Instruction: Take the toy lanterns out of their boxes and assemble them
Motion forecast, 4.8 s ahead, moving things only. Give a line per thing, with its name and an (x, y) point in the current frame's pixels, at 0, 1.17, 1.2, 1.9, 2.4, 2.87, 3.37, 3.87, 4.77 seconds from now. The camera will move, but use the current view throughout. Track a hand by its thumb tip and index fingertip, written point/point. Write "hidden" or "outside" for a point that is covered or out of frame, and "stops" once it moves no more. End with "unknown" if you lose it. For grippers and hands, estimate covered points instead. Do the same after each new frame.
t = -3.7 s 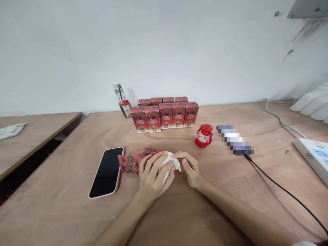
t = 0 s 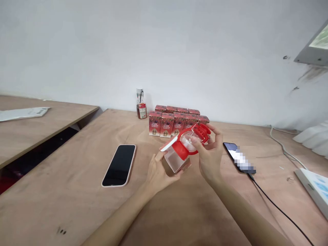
red Christmas lantern box: hidden (176, 163) (176, 163) (179, 163) (178, 164) (203, 150) (214, 121) (203, 114) (203, 114)
red Christmas lantern box: (154, 124) (154, 124) (154, 124) (154, 124) (154, 124) (154, 124) (154, 124) (155, 123) (182, 160)
right hand: (193, 139)/(205, 125) (187, 157)/(179, 162) (189, 155)/(182, 160) (181, 157)/(181, 134) (181, 159)/(177, 157) (200, 157)/(209, 136) (213, 119)/(218, 112) (216, 113)/(214, 111) (196, 170)/(200, 152)

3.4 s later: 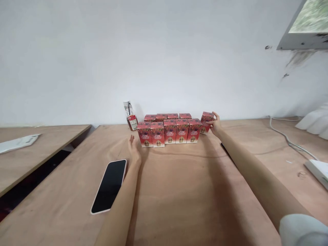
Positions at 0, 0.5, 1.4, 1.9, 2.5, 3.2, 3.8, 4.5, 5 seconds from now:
red Christmas lantern box: (207, 122) (194, 118) stops
red Christmas lantern box: (145, 135) (145, 134) (174, 174) (167, 174) (166, 173) (168, 175) (157, 162) (149, 165) (156, 169)
left hand: (134, 137)/(132, 134) (154, 140)/(144, 135) (164, 186)/(165, 166) (162, 182)/(160, 162) (161, 181)/(158, 163) (161, 184)/(160, 173) (152, 172)/(153, 162) (150, 164)/(153, 160) (160, 172)/(160, 168)
right hand: (206, 120)/(211, 112) (208, 114)/(205, 111) (191, 184)/(193, 162) (183, 175)/(183, 164) (192, 173)/(187, 159) (184, 174)/(181, 173) unknown

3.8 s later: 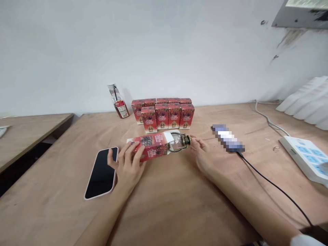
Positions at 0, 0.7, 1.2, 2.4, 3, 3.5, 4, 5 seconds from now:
red Christmas lantern box: (150, 146) (142, 149) (149, 153) (140, 146) (116, 139) (83, 130) stops
bronze toy lantern: hidden (189, 145) (189, 145) (189, 145) (189, 145) (189, 145) (173, 155) (165, 158)
left hand: (145, 156)/(145, 146) (142, 149)/(146, 146) (153, 155)/(153, 152) (135, 147)/(139, 148) unknown

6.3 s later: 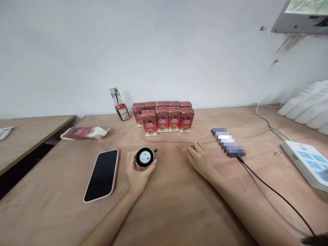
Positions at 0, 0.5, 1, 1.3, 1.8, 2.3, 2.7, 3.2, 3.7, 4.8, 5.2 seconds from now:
bronze toy lantern: (145, 158) (158, 165) (160, 168) (153, 159) (150, 158) (155, 161) (155, 163) (155, 166) (151, 160) (154, 163) (155, 163)
wire lantern handle: (182, 154) (183, 146) stops
small white plastic tab: hidden hidden hidden (170, 165) (166, 149) stops
white battery cover: (145, 157) (165, 168) (167, 171) (158, 160) (155, 159) (160, 162) (161, 165) (162, 168) (181, 157) (173, 160) (175, 159)
left hand: (154, 158)/(144, 151) (166, 168)/(166, 159) (169, 172)/(168, 162) (158, 161)/(156, 153) (154, 160)/(153, 151) (161, 164)/(160, 154) (161, 164)/(161, 156) (162, 165)/(164, 156) (155, 161)/(155, 152) (159, 164)/(159, 154) (160, 164)/(160, 155)
right hand: (185, 149)/(186, 153) (172, 170)/(169, 171) (169, 174)/(168, 176) (173, 164)/(172, 167) (171, 151)/(170, 150) (166, 161)/(163, 161) (165, 162)/(164, 164) (165, 164)/(165, 167) (185, 156)/(187, 157) (173, 161)/(173, 159) (172, 161)/(171, 161)

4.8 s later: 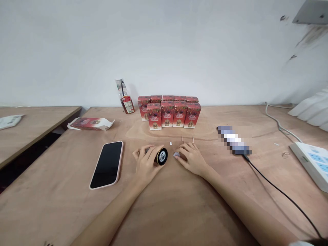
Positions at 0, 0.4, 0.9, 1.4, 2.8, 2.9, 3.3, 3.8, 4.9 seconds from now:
bronze toy lantern: (158, 156) (159, 156) (160, 158) (160, 159) (153, 152) (149, 147) (144, 144) (76, 141) (161, 130)
white battery cover: (177, 154) (180, 154) (183, 152) (187, 151) stops
silver button batteries: hidden hidden hidden hidden hidden (167, 166) (174, 164) hidden hidden
left hand: (163, 157)/(163, 147) (164, 158)/(164, 148) (166, 159)/(166, 150) (169, 161)/(170, 152) (160, 154)/(164, 145) (162, 156)/(171, 148) (156, 152)/(167, 143) (90, 140)/(88, 131) (167, 145)/(178, 143)
right hand: (177, 155)/(176, 154) (176, 155)/(174, 155) (174, 158)/(173, 159) (169, 162)/(168, 163) (169, 161)/(171, 160) (167, 162)/(167, 163) (171, 159)/(168, 160) (176, 156)/(165, 157) (168, 159)/(165, 157)

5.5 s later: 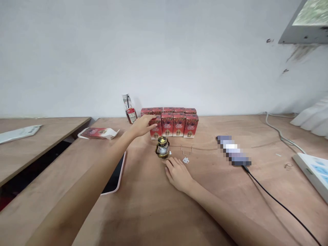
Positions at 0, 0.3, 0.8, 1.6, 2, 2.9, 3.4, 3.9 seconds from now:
red Christmas lantern box: (155, 127) (146, 130) (138, 154) (172, 159) (173, 161) (167, 171) (181, 152) (183, 149)
white toy lantern: hidden hidden hidden hidden hidden hidden (127, 155) (136, 158)
left hand: (155, 123)/(155, 117) (143, 130)/(138, 124) (121, 155)/(109, 152) (141, 155)/(145, 154) (145, 167)/(151, 164) (154, 174)/(151, 171) (122, 151)/(117, 148) (140, 156)/(135, 146)
right hand: (167, 168)/(164, 165) (166, 173)/(159, 168) (168, 178)/(171, 151) (185, 155)/(179, 149) (186, 155)/(179, 149) (181, 163)/(177, 151) (193, 150)/(184, 149) (190, 164)/(180, 155)

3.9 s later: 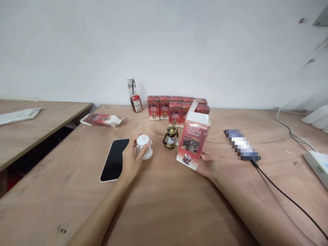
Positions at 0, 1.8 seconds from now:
left hand: (148, 145)/(141, 135) (176, 173)/(179, 175)
right hand: (201, 156)/(190, 146) (203, 157)/(183, 150)

